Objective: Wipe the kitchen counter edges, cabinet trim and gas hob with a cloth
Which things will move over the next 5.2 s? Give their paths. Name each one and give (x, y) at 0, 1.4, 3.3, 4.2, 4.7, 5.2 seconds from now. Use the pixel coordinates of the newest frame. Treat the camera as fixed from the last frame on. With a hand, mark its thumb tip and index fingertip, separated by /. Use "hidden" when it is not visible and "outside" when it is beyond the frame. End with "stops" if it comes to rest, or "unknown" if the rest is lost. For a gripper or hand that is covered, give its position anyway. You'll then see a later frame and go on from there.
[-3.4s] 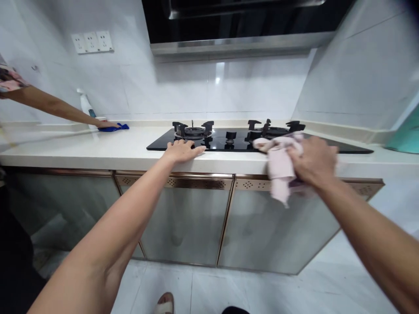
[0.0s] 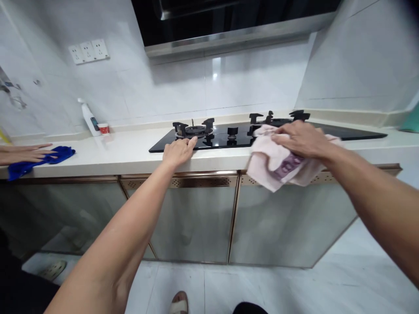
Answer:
pale pink cloth with purple print: (282, 160) (218, 165) (227, 164) (158, 170) (167, 170) (245, 168)
left hand: (196, 137)/(190, 150) (208, 151)/(202, 140) (236, 171)/(228, 140) (158, 164)/(150, 150) (167, 162)/(157, 151) (251, 168)/(241, 147)
right hand: (272, 135)/(275, 134) (219, 147)/(215, 138) (244, 142)/(251, 145) (255, 143)/(251, 143) (252, 141)/(250, 143) (260, 143)/(255, 142)

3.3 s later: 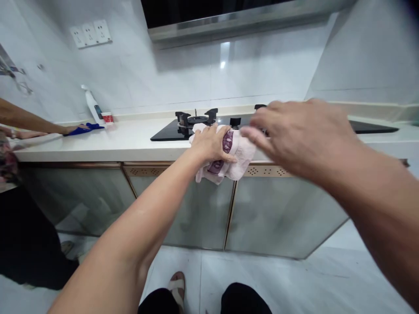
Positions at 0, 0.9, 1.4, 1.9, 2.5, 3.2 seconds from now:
pale pink cloth with purple print: (226, 155) (157, 159) (166, 159) (243, 159) (152, 160) (237, 159)
left hand: (234, 161)/(228, 130) (157, 153)/(150, 139) (167, 151)/(157, 140) (249, 159)/(241, 138) (156, 150)/(145, 140) (241, 160)/(233, 139)
right hand: (241, 131)/(249, 135) (254, 134)/(251, 135) (251, 132)/(250, 135) (260, 134)/(256, 134) (254, 134)/(251, 140) (256, 135)/(256, 134)

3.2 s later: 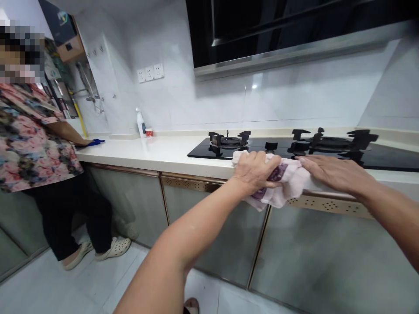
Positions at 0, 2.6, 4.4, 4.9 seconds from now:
pale pink cloth with purple print: (276, 181) (245, 167) (288, 165) hidden
left hand: (280, 183)/(272, 160) (228, 144)/(228, 145) (225, 148)/(218, 153) (228, 150)/(219, 155)
right hand: (300, 159)/(298, 158) (239, 151)/(240, 142) (285, 152)/(279, 152) unknown

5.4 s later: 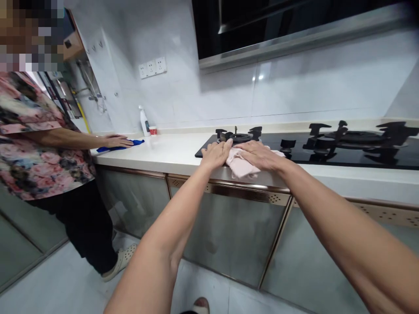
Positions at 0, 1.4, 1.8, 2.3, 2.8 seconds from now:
pale pink cloth with purple print: hidden (221, 153) (167, 156) (223, 156) (240, 155)
left hand: (232, 140)/(228, 149) (238, 150)/(235, 148) (176, 150)/(173, 151) (252, 163)/(239, 160) (258, 169)/(247, 159)

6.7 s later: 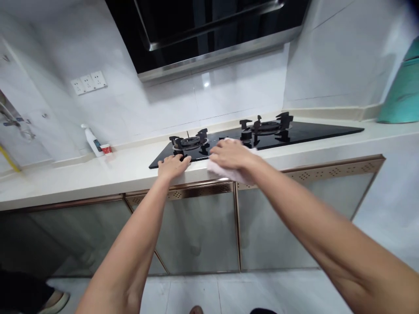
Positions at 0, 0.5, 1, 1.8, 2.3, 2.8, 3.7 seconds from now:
pale pink cloth with purple print: (232, 166) (248, 164) (231, 166) (204, 168) (291, 155) (206, 168) (315, 167)
right hand: (210, 156)/(209, 158) (227, 150)/(224, 147) unknown

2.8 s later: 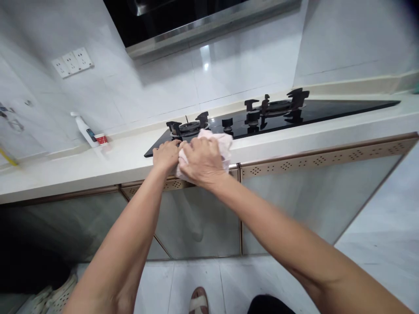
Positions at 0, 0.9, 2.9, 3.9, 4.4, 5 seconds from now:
pale pink cloth with purple print: (207, 154) (337, 148) hidden (211, 218) (243, 208) (186, 188)
left hand: (184, 143)/(182, 144) (187, 142)/(184, 144) (182, 141)/(180, 144) (213, 203)/(207, 200) (201, 200)/(194, 187) (163, 186)/(168, 179)
right hand: (185, 156)/(189, 146) (338, 155)/(367, 139) unknown

